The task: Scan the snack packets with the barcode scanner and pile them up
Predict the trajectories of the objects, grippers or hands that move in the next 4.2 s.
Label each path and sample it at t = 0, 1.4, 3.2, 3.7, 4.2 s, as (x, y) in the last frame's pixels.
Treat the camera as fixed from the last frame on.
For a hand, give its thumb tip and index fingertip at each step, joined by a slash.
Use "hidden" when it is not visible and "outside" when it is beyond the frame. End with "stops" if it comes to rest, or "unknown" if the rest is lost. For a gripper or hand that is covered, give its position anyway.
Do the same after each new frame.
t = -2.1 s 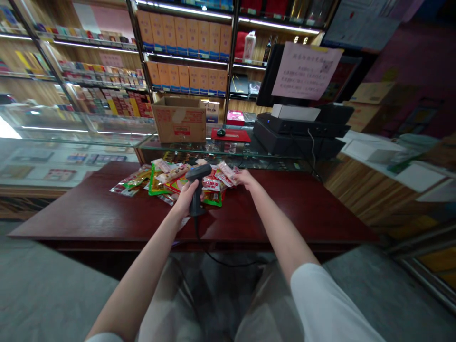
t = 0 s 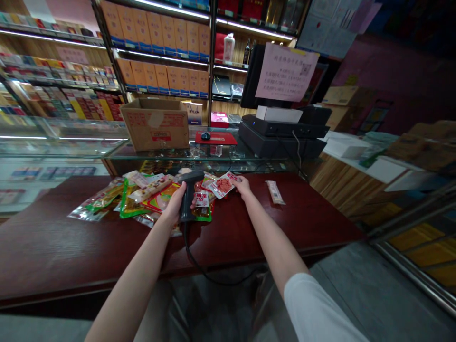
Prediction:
black barcode scanner: (189, 188) (202, 186) (127, 182) (144, 187) (133, 179)
white and red snack packet: (224, 184) (271, 194) stops
small red and yellow snack packet: (209, 181) (209, 181) (191, 174) (199, 180) (231, 173)
left hand: (186, 180)/(195, 191) (205, 175)/(210, 186) (130, 180)/(135, 183) (148, 183)/(153, 187) (138, 176)/(141, 180)
right hand: (233, 177)/(235, 177) (278, 181)/(284, 174) (198, 178)/(198, 185) (205, 182)/(204, 187) (233, 174)/(231, 175)

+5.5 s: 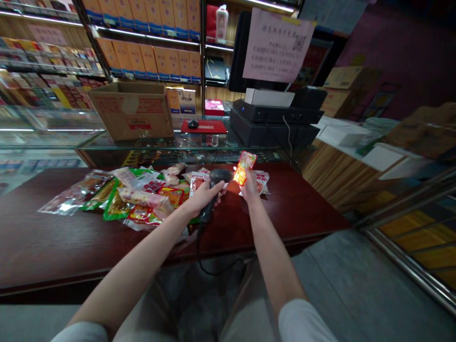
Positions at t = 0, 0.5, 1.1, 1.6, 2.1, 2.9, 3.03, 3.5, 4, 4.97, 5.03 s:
black barcode scanner: (214, 186) (167, 178) (159, 181) (163, 183) (190, 187) (217, 194) (217, 194) (184, 178) (191, 179) (203, 180) (202, 179)
small red and yellow snack packet: (244, 168) (254, 179) (238, 184) hidden hidden hidden hidden hidden hidden hidden hidden
white and red snack packet: (199, 181) (199, 181) (216, 188) (247, 181) (254, 178) (254, 174) (254, 174) (278, 191) stops
pale nougat bar: (220, 178) (220, 178) (220, 178) (220, 178) (220, 178) (220, 178) (220, 178) (220, 178) (225, 177) (255, 176) (254, 174)
left hand: (228, 181)/(222, 191) (177, 168)/(176, 179) (167, 171)/(170, 182) (172, 175)/(171, 184) (203, 184)/(197, 190) (230, 193)/(225, 199) (231, 192)/(224, 198) (194, 167)/(192, 178) (202, 166)/(203, 176) (212, 165)/(214, 173) (210, 166)/(212, 173)
right hand: (247, 165)/(240, 163) (256, 175)/(263, 166) (218, 188)/(222, 185) (249, 179)/(254, 179) (258, 178)/(261, 176) (261, 180)/(254, 181) (261, 180)/(253, 180) (250, 185)/(247, 179) (237, 186)/(237, 181) (253, 180)/(263, 172) (244, 180)/(251, 171)

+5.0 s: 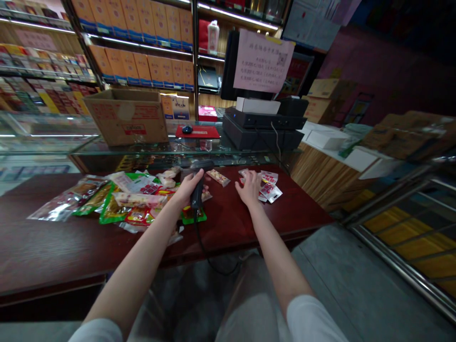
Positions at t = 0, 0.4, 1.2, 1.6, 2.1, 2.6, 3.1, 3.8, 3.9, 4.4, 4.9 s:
black barcode scanner: (197, 181) (189, 181) (201, 185) (202, 186) (183, 182) (180, 182) (198, 188) (203, 194) (203, 193) (181, 179) (145, 180)
pale nougat bar: (218, 178) (220, 173) (245, 172) (234, 179) (254, 177) (257, 177) (257, 177) (257, 177) (257, 177) hidden hidden
pale nougat bar: (206, 194) (206, 194) (206, 194) (206, 194) (206, 194) (211, 181) (229, 181) (233, 178) (233, 178) (257, 173) (258, 177)
left hand: (204, 168)/(206, 175) (193, 170)/(198, 182) (204, 179)/(210, 188) (207, 181)/(210, 188) (188, 171)/(191, 180) (183, 171)/(190, 177) (201, 180)/(206, 189) (205, 187)/(212, 196) (206, 187)/(211, 195) (192, 170)/(195, 181) (151, 170)/(156, 182)
right hand: (236, 182)/(244, 172) (230, 181)/(230, 175) (259, 178)/(252, 182) (247, 182)/(245, 190) (247, 184)/(255, 175) (216, 184)/(217, 185) (237, 186)/(232, 188) (239, 184)/(233, 182) (239, 184)/(233, 183) (260, 178)/(261, 173) (195, 200)/(200, 191)

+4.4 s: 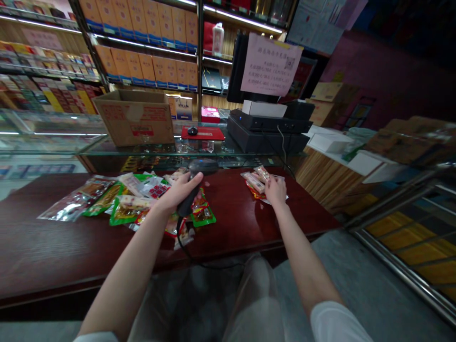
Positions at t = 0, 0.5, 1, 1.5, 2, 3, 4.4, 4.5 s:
black barcode scanner: (194, 182) (157, 182) (182, 179) (209, 186) (213, 187) (183, 190) (212, 191) (200, 187)
small red and yellow snack packet: (199, 199) (199, 199) (230, 181) (245, 171) (243, 176) (239, 187) stops
small green snack packet: (203, 216) (203, 216) (203, 216) hidden hidden (201, 202) (244, 175) (251, 179)
left hand: (205, 173)/(206, 184) (163, 172)/(167, 184) (191, 167)/(194, 178) (217, 178)/(219, 188) (220, 182)/(218, 191) (184, 183)/(193, 190) (216, 185)/(221, 196) (204, 181)/(208, 191)
right hand: (267, 181)/(267, 176) (203, 203)/(207, 193) (229, 183)/(235, 182) (244, 179)/(248, 173) unknown

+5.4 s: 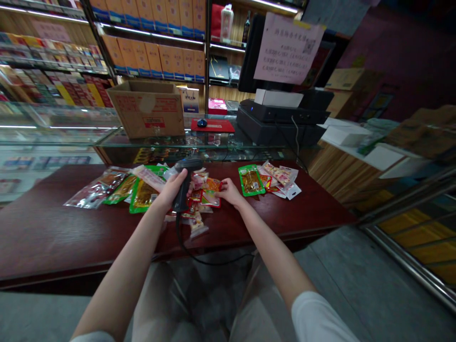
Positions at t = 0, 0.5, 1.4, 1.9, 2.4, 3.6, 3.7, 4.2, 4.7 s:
black barcode scanner: (184, 179) (212, 176) (230, 187) (229, 187) (213, 174) (195, 175) (193, 175) (226, 180) (226, 180)
small orange snack packet: (212, 191) (255, 168) (258, 174) (257, 174) (260, 178) (258, 180) (258, 180) hidden hidden
small red and yellow snack packet: hidden hidden hidden hidden hidden (213, 174) (220, 172) (253, 166) (252, 167)
left hand: (190, 168)/(189, 180) (222, 166)/(222, 176) (236, 179)/(238, 192) (233, 178)/(238, 189) (217, 164)/(225, 174) unknown
right hand: (214, 190)/(221, 183) (255, 172)/(256, 167) (260, 178)/(256, 176) (259, 179)/(255, 177) (267, 182)/(264, 171) (218, 179)/(219, 175) (226, 175)/(227, 171) (255, 168)/(257, 164) (254, 168)/(256, 165)

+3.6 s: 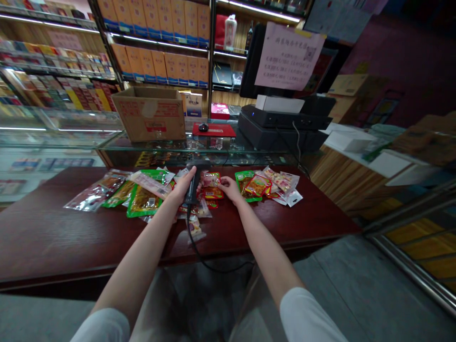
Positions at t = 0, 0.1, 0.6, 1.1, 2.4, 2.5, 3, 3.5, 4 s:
black barcode scanner: (193, 179) (191, 179) (224, 185) (224, 185) (191, 177) (197, 177) (217, 184) (217, 183) (207, 180)
small red and yellow snack packet: (211, 180) (218, 177) (252, 172) (251, 172) (262, 182) stops
white packet with dark red snack: hidden hidden hidden hidden (220, 178) (225, 176) (233, 165) (231, 168) (239, 169)
right hand: (217, 184)/(219, 180) (225, 180)/(226, 176) (254, 173)/(257, 169) (254, 173)/(256, 170) (231, 178)/(232, 177) (237, 176)/(239, 175) (242, 179)/(247, 172) (241, 180)/(243, 172) (249, 175)/(252, 172)

